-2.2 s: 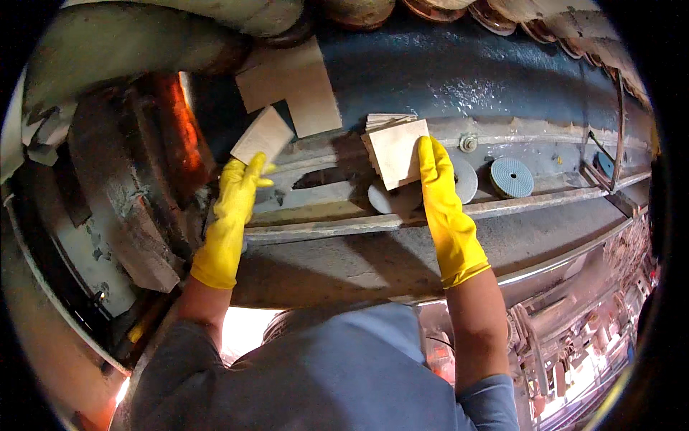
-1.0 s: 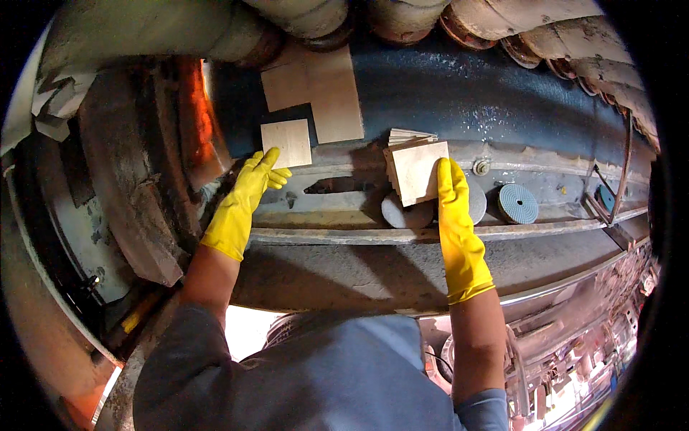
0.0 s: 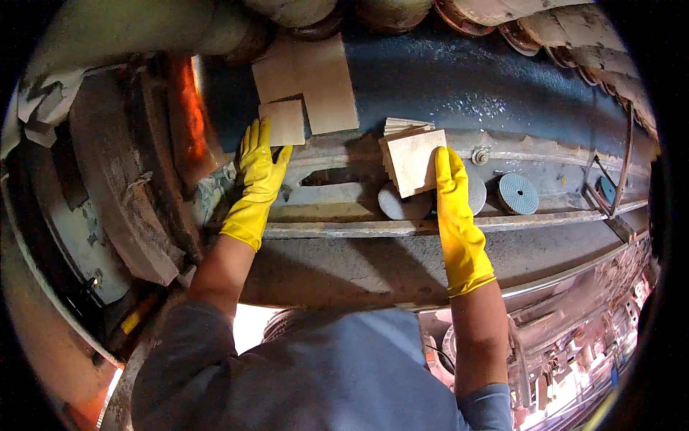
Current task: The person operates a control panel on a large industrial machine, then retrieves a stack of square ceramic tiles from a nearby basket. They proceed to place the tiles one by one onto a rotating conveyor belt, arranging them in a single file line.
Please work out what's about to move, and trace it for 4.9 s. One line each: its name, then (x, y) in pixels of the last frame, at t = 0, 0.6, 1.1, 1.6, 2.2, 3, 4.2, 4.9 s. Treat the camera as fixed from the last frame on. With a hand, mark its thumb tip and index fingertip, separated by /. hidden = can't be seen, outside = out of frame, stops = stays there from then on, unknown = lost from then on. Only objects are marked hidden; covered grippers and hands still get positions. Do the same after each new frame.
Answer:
square beige tile: (417, 163) (417, 163) (416, 162) (415, 161) (415, 163) (417, 163) (395, 162) (219, 104)
left hand: (287, 148)/(266, 121) (283, 140)/(269, 114) (311, 61)/(285, 42) (314, 42)/(295, 28) (332, 139)/(329, 87) (348, 93)/(349, 50) (394, 173)/(385, 177) (208, 118)/(209, 118)

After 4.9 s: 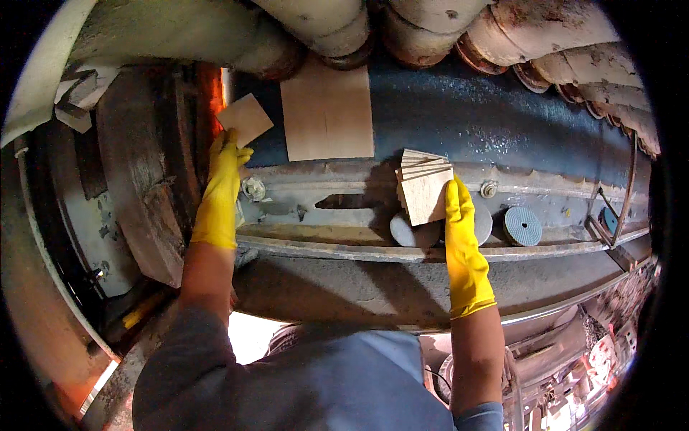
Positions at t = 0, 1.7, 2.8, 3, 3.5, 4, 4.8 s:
square beige tile: (245, 120) hidden (260, 77) stops
square beige tile: (428, 197) (430, 198) (425, 198) (421, 197) (402, 195) (261, 132) (250, 118)
left hand: (234, 131)/(234, 131) (261, 76)/(255, 64) (309, 123)/(296, 105) (396, 205)/(389, 196) (392, 186)/(392, 184) (240, 128)/(244, 127) (240, 111)/(238, 104)

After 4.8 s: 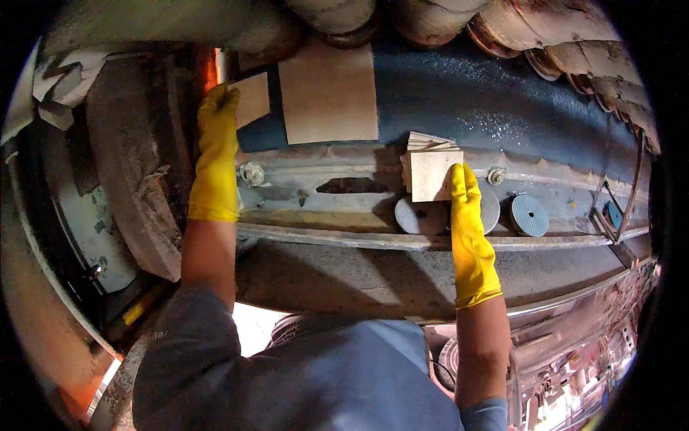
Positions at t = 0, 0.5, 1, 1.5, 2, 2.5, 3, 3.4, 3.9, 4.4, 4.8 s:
square beige tile: (247, 100) (309, 116) (306, 114) (258, 102) (255, 90) (259, 88) (269, 85) stops
square beige tile: (436, 176) (437, 176) (438, 177) (438, 176) (436, 176) (438, 177) (441, 176) (434, 177) (436, 177) (437, 176) (422, 176)
left hand: (236, 94)/(234, 86) (300, 145)/(292, 115) (302, 141)/(284, 116) (240, 112)/(238, 105) (247, 98)/(235, 86) (279, 99)/(241, 86) (286, 90)/(253, 81) (280, 81)/(249, 69) (279, 71)/(264, 55) (412, 178)/(401, 173) (407, 171)/(400, 164)
right hand: (458, 169)/(452, 157) (456, 172)/(449, 161) (454, 174)/(445, 165) (457, 172)/(456, 163) (456, 171)/(455, 162) (460, 171)/(457, 161) (466, 173)/(464, 166) (467, 170)/(456, 166) (461, 172)/(453, 165) (465, 169)/(455, 156) (454, 167)/(445, 154)

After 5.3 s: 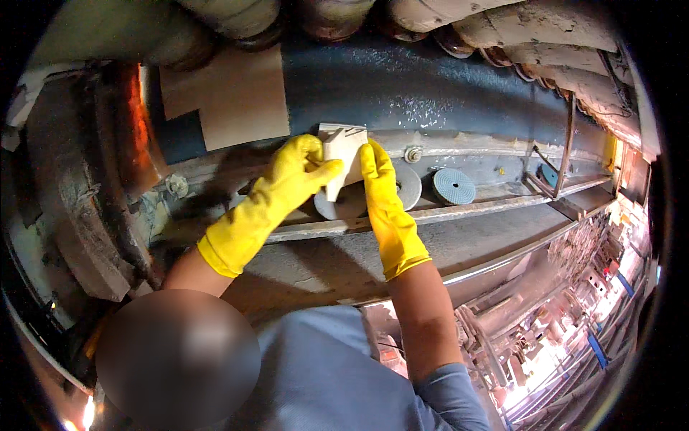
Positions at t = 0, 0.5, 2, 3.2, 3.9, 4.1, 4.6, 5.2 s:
stack of square beige tiles: (344, 150) (358, 161) (346, 153) (331, 159) (447, 266) (455, 257) (480, 243) hidden
square beige tile: (342, 163) (363, 160) (187, 135) stops
left hand: (339, 168)/(327, 155) (339, 183)/(357, 127) (183, 157)/(181, 115) (311, 164)/(315, 145) (232, 293)/(221, 266) (225, 293)/(219, 276) (229, 287)/(219, 275) (205, 350)/(187, 354)
right hand: (364, 149)/(361, 141) (363, 154)/(367, 138) (355, 154)/(364, 140) (341, 159)/(341, 147) (424, 281)/(454, 264) (429, 265)/(471, 259) (483, 257)/(498, 243) (400, 325)/(406, 294)

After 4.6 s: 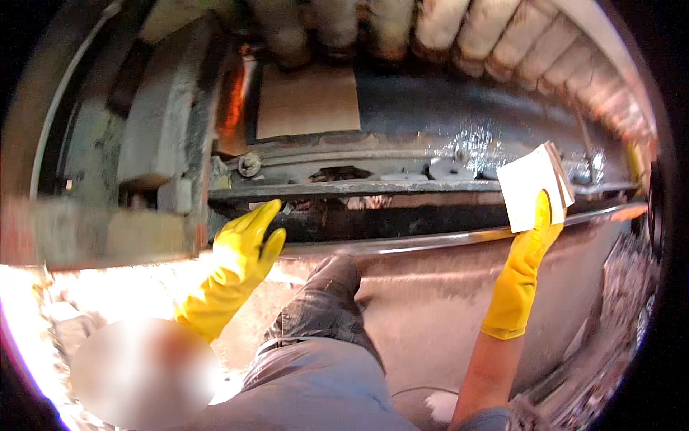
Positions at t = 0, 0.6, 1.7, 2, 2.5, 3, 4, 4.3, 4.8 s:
stack of square beige tiles: (535, 187) hidden (352, 365) (392, 366) (525, 232) (528, 193) (517, 200) stops
left hand: (277, 233)/(275, 205) (206, 303)/(182, 281) unknown
right hand: (543, 195)/(551, 184) (491, 240)/(484, 210) (362, 376)/(358, 357) (398, 385)/(403, 364) (537, 244)/(540, 221) (532, 199)/(542, 190) (510, 208)/(535, 196) (507, 209)/(536, 196) (504, 212)/(535, 198)

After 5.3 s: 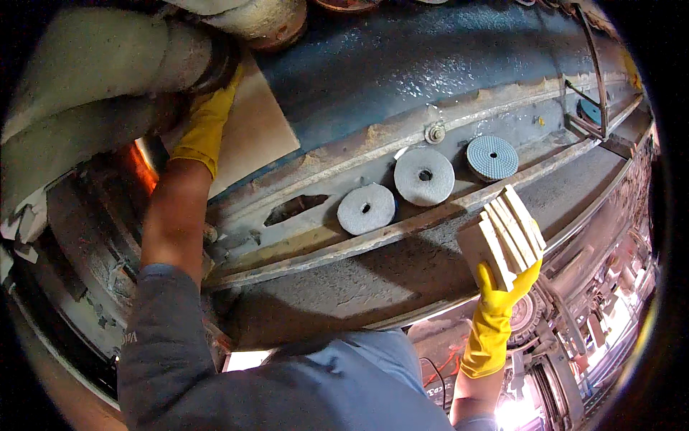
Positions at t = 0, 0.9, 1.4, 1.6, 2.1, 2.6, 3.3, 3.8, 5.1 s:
stack of square beige tiles: (501, 238) (501, 230) (501, 227) (497, 225) (500, 224) (494, 227) stops
left hand: (241, 72)/(221, 57) (205, 142)/(175, 135) (227, 169)/(192, 138) (236, 182)/(204, 138) (238, 181)/(209, 133) (245, 178)/(196, 153) (192, 111)/(178, 102) (198, 110)/(175, 105) (209, 126)/(183, 116)
right hand: (476, 260)/(531, 228) (484, 252)/(533, 224) (484, 248)/(530, 217) (483, 247)/(528, 215) (484, 245)/(527, 213) (478, 248)/(522, 210) (476, 251)/(524, 213) (476, 254)/(523, 216) (472, 251)/(517, 209)

